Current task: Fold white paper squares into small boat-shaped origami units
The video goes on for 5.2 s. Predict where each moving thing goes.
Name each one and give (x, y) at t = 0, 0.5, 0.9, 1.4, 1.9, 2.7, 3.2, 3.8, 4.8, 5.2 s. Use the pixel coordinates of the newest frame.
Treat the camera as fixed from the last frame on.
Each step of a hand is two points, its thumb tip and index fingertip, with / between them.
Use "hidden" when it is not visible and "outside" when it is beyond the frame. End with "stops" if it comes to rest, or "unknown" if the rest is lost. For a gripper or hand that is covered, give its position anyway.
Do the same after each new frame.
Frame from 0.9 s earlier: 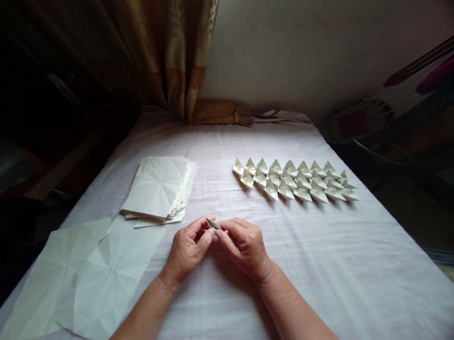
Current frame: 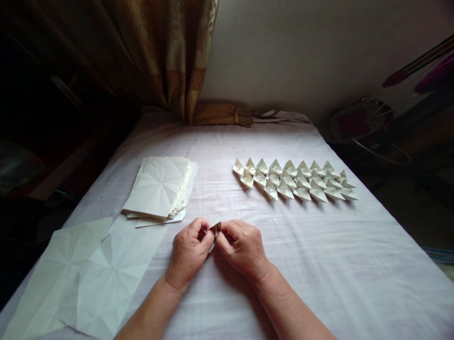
white origami boat: (215, 232) (215, 235) (215, 233) (220, 233) (223, 229) (223, 221) (226, 212) (258, 191) stops
left hand: (210, 229)/(210, 233) (209, 231)/(209, 232) (209, 229)/(211, 227) (216, 228)/(214, 227) (214, 227)/(212, 229) (209, 222)/(211, 221) (208, 222)/(208, 217) (209, 224)/(210, 221) stops
right hand: (223, 232)/(220, 238) (224, 231)/(228, 241) (223, 230)/(226, 240) (230, 222)/(226, 227) (232, 221)/(232, 228) (232, 225)/(228, 219) (240, 220)/(237, 223) (263, 200)/(263, 205) (261, 198)/(261, 199) (262, 203)/(263, 208)

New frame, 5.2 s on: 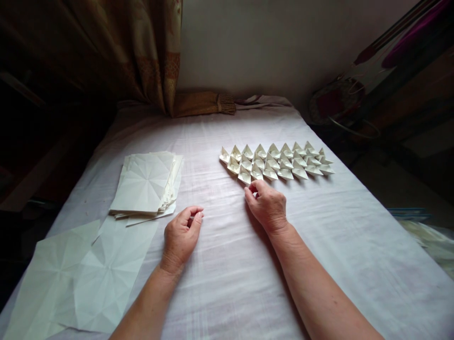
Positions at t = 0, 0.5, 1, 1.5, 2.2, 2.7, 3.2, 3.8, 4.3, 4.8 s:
left hand: (199, 214)/(202, 212) (200, 215)/(201, 213) (199, 215)/(202, 212) (181, 208)/(176, 199) (157, 210)/(149, 198) (149, 211)/(148, 205) (145, 212)/(148, 211) (135, 209)/(133, 209) (135, 207)/(132, 203) (149, 211)/(150, 211)
right hand: (249, 188)/(250, 192) (247, 188)/(248, 191) (238, 199)/(240, 203) (219, 211)/(221, 216) stops

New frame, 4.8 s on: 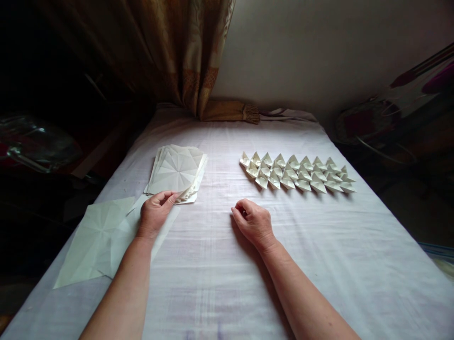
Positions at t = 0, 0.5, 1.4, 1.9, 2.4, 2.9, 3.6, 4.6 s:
creased white paper square: (177, 171) (178, 172) (221, 195) (230, 218) (231, 225) (231, 222) (231, 221) (229, 225)
left hand: (176, 195)/(176, 196) (175, 197)/(177, 196) (218, 220)/(224, 218) (213, 231)/(222, 225) (214, 230)/(214, 204) (237, 256)/(244, 233) (237, 258)/(243, 232) (221, 230)/(224, 215)
right hand: (236, 209)/(237, 213) (236, 209)/(237, 213) (231, 217)/(225, 215) (256, 235)/(246, 231) (254, 227)/(252, 214) (251, 223)/(250, 206) stops

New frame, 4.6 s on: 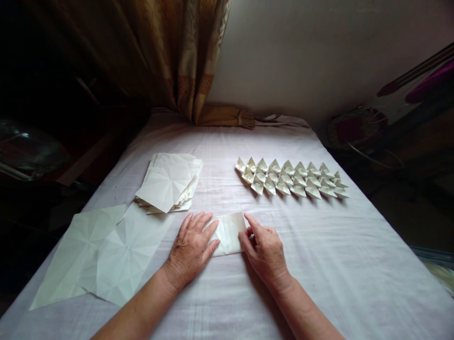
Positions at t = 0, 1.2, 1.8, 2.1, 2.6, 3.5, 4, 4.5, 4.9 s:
creased white paper square: (224, 234) (222, 238) (222, 238) (222, 238) (221, 238) (222, 238) (225, 226) (227, 225) (226, 229)
left hand: (216, 238)/(219, 223) (207, 230)/(213, 228) (207, 231)/(212, 230) (207, 232)/(212, 230) (205, 231)/(210, 228) (205, 226)/(206, 229) (204, 222)/(202, 217) (207, 226)/(202, 235) (205, 232)/(203, 241)
right hand: (245, 230)/(244, 215) (244, 233)/(238, 232) (243, 231)/(238, 231) (243, 231)/(238, 231) (243, 231)/(238, 232) (244, 232)/(239, 233) (245, 228)/(241, 230) stops

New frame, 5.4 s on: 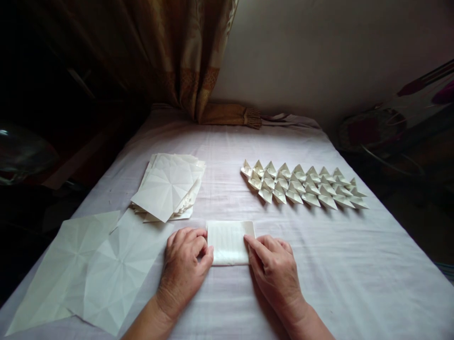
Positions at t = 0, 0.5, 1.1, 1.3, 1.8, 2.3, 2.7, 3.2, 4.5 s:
left hand: (207, 245)/(205, 257) (206, 245)/(206, 250) (213, 250)/(230, 240) (221, 252)/(232, 237) (224, 254)/(235, 236) (227, 253)/(234, 236) (229, 254)/(234, 237) (227, 255)/(233, 237) (201, 258)/(213, 240)
right hand: (253, 244)/(244, 238) (254, 244)/(245, 237) (253, 243)/(244, 237) (253, 243)/(244, 236) (253, 242)/(244, 236) (255, 242)/(249, 232) (240, 252)/(248, 228) (240, 252)/(250, 225) (252, 255)/(256, 228)

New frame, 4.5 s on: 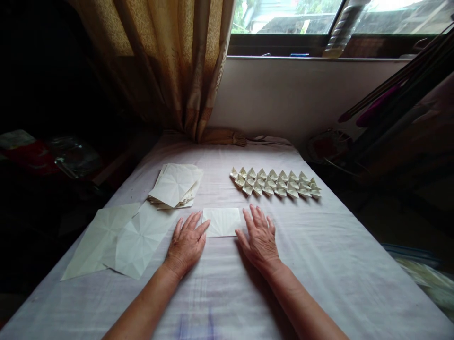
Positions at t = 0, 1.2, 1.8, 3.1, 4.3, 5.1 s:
creased white paper square: (222, 222) (222, 222) (222, 222) (222, 222) (221, 219) (229, 235)
left hand: (200, 233)/(209, 221) (214, 244)/(215, 223) (208, 254)/(208, 227) (203, 254)/(208, 234) (228, 231)/(229, 235) (217, 244)/(227, 246)
right hand: (237, 229)/(240, 210) (240, 256)/(238, 231) (232, 260)/(228, 233) (241, 258)/(236, 233) (241, 234)/(235, 228) (247, 240)/(235, 230)

